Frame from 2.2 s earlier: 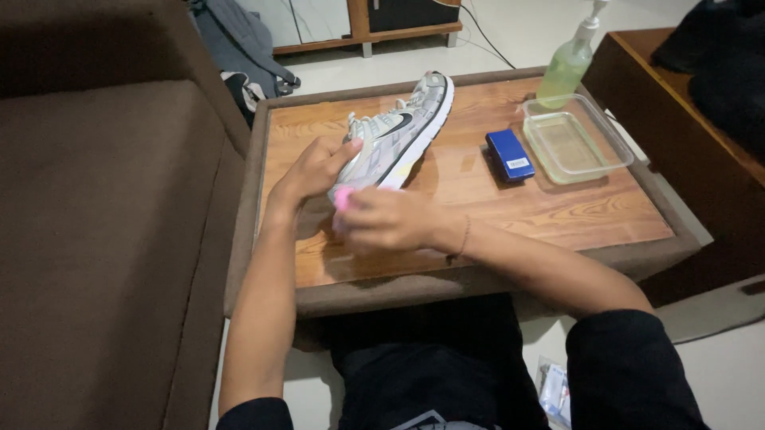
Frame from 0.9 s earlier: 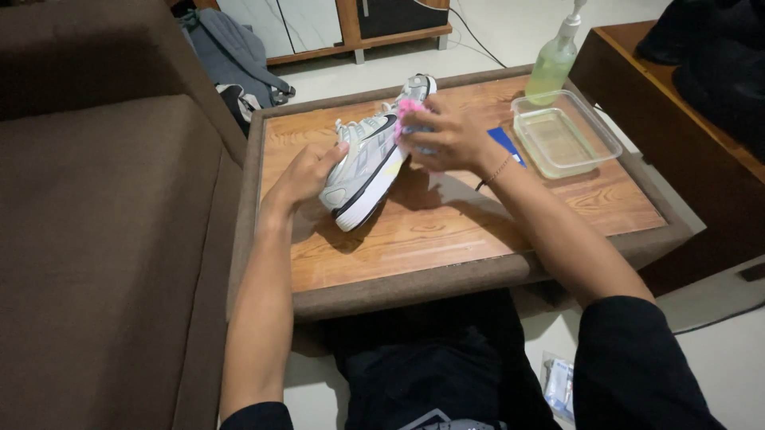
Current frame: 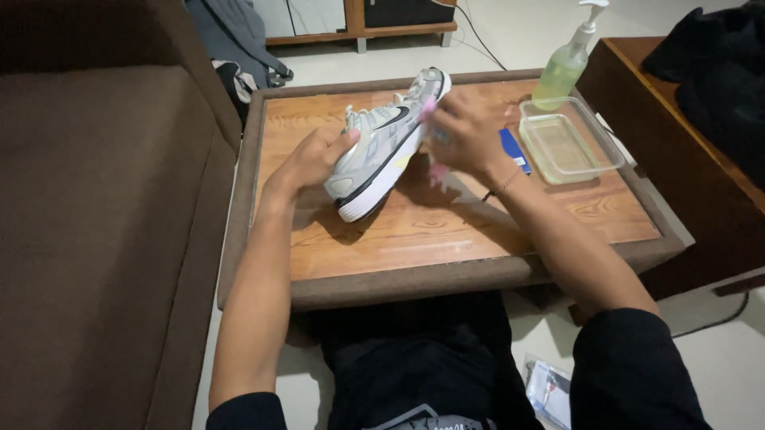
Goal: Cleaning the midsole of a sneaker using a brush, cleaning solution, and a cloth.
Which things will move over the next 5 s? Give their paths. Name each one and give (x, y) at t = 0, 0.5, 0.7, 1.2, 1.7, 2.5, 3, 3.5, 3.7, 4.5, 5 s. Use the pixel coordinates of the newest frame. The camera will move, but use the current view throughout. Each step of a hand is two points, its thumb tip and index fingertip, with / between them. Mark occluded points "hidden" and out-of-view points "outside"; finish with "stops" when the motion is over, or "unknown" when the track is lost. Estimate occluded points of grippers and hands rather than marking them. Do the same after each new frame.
pink and blue cloth: (435, 134) (445, 150) (441, 153) (439, 154) (440, 153) (441, 149) (437, 156) stops

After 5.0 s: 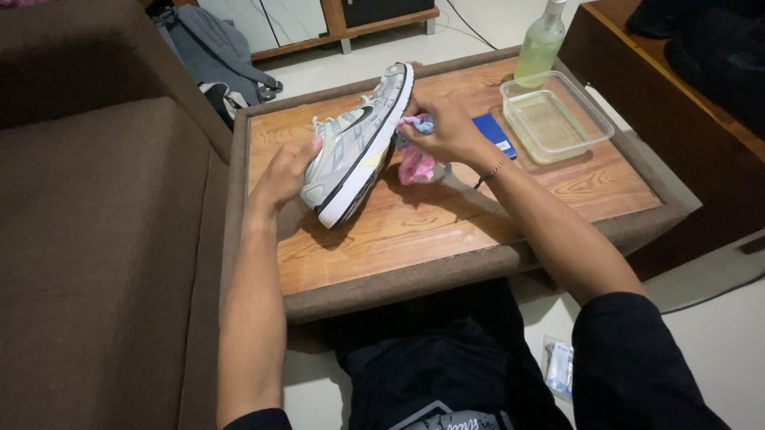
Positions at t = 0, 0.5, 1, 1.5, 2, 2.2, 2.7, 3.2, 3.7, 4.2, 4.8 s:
pink and blue cloth: (417, 149) (404, 164) (387, 197) (416, 110) (405, 144) (441, 97) (409, 129) (412, 136) (417, 137) (418, 134) (416, 130)
left hand: (331, 133)/(321, 173) (330, 131)/(335, 166) (320, 139)/(334, 144) (313, 140)/(329, 154) (310, 139)/(324, 160) (312, 138)/(327, 158) (310, 139)/(327, 154) (308, 142)/(320, 163) (312, 140)/(327, 156) (317, 140)/(331, 153) (315, 138)/(321, 166)
right hand: (404, 132)/(406, 124) (392, 147)/(400, 135) (365, 190)/(367, 182) (420, 89)/(412, 88) (389, 146)/(393, 139) (446, 88)/(447, 81) (398, 129)/(400, 121) (400, 132)/(406, 127) (403, 139)/(404, 132) (402, 136)/(406, 126) (404, 130)/(408, 111)

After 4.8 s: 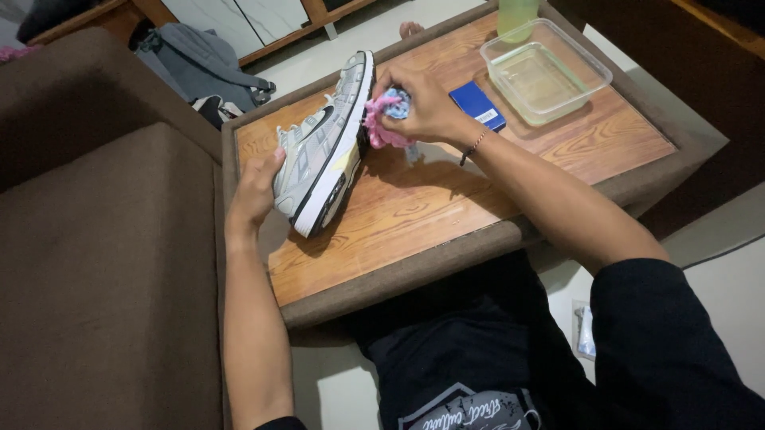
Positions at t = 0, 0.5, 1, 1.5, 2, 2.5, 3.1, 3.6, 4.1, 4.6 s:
pink and blue cloth: (388, 118) (390, 117) (388, 120) (389, 119) (392, 101) (365, 163) (390, 55) (366, 140) (314, 157) (325, 172)
left hand: (283, 148)/(295, 175) (283, 148)/(299, 170) (282, 148)/(302, 166) (283, 147)/(303, 165) (283, 150)/(303, 165) (287, 143)/(304, 168) (282, 153)/(284, 181) (290, 143)/(300, 178) (284, 160)/(282, 190) (295, 157)/(281, 194)
right hand: (377, 121)/(376, 100) (377, 114)/(372, 105) (375, 119)/(374, 109) (374, 117)/(374, 108) (375, 95)/(376, 85) (344, 182)/(348, 161) (383, 44)/(381, 32) (351, 150)/(350, 129) (317, 200)/(307, 179) (332, 196)/(336, 180)

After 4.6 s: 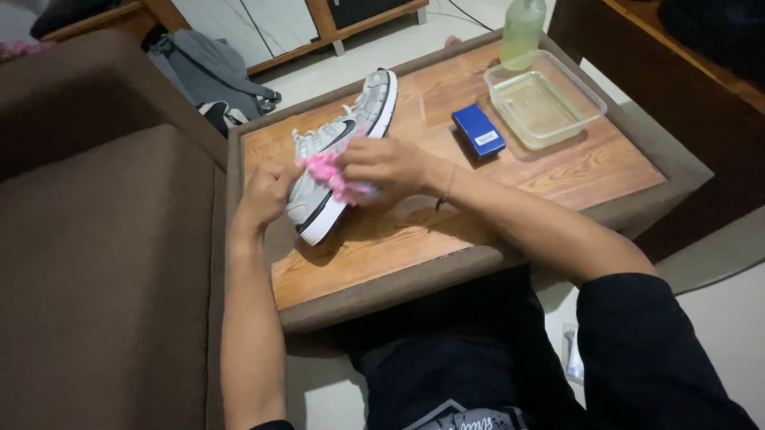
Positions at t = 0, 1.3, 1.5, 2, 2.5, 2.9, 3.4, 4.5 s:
pink and blue cloth: (336, 177) (421, 55) (395, 68) (386, 137) (390, 134) (388, 127) (397, 87) (293, 244)
right hand: (341, 200)/(346, 186) (413, 42)/(414, 21) (384, 66)/(387, 67) (378, 147)/(382, 133) (385, 141)/(377, 129) (385, 131)/(381, 123) (391, 81)/(390, 78) (296, 269)/(291, 263)

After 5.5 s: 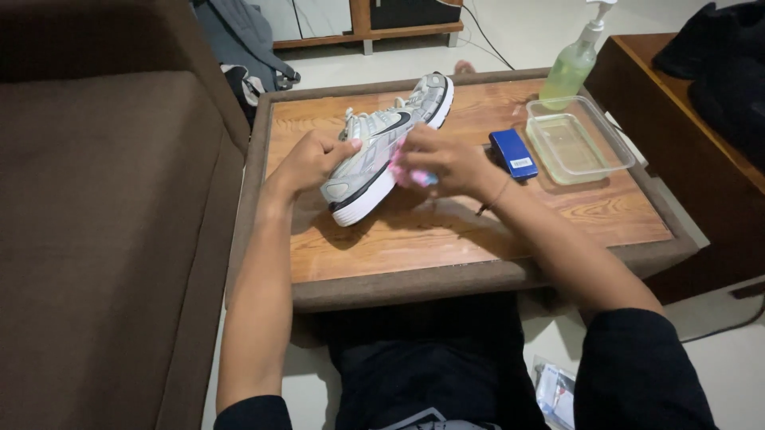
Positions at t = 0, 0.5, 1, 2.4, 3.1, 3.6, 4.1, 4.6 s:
pink and blue cloth: (411, 172) (469, 103) (446, 128) (458, 101) (388, 215) (488, 90) (480, 111) (484, 114)
right hand: (392, 186)/(400, 172) (454, 98)/(446, 80) (432, 123)/(435, 126) (444, 97)/(450, 98) (373, 221)/(369, 208) (466, 82)/(471, 86) (463, 101)/(484, 88) (494, 157)/(506, 136)

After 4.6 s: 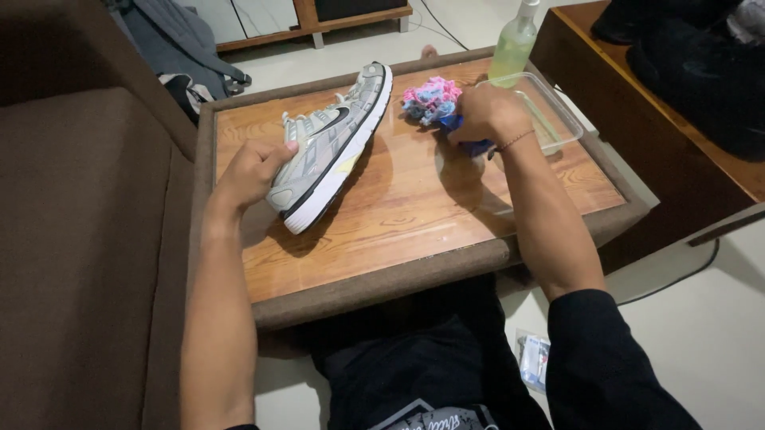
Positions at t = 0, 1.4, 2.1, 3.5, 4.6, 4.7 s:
blue shoe brush: (469, 135) (460, 67) (350, 166) (323, 182) (302, 209) (314, 178)
left hand: (301, 146)/(268, 178) (296, 142)/(264, 174) (304, 143)/(272, 179) (303, 149)/(271, 179) (307, 151)/(288, 177) (303, 147)/(283, 171)
right hand: (448, 144)/(459, 120) (457, 92)/(448, 46) (357, 185)/(333, 160) (342, 201)/(322, 175) (336, 218)/(307, 209) (346, 185)/(319, 178)

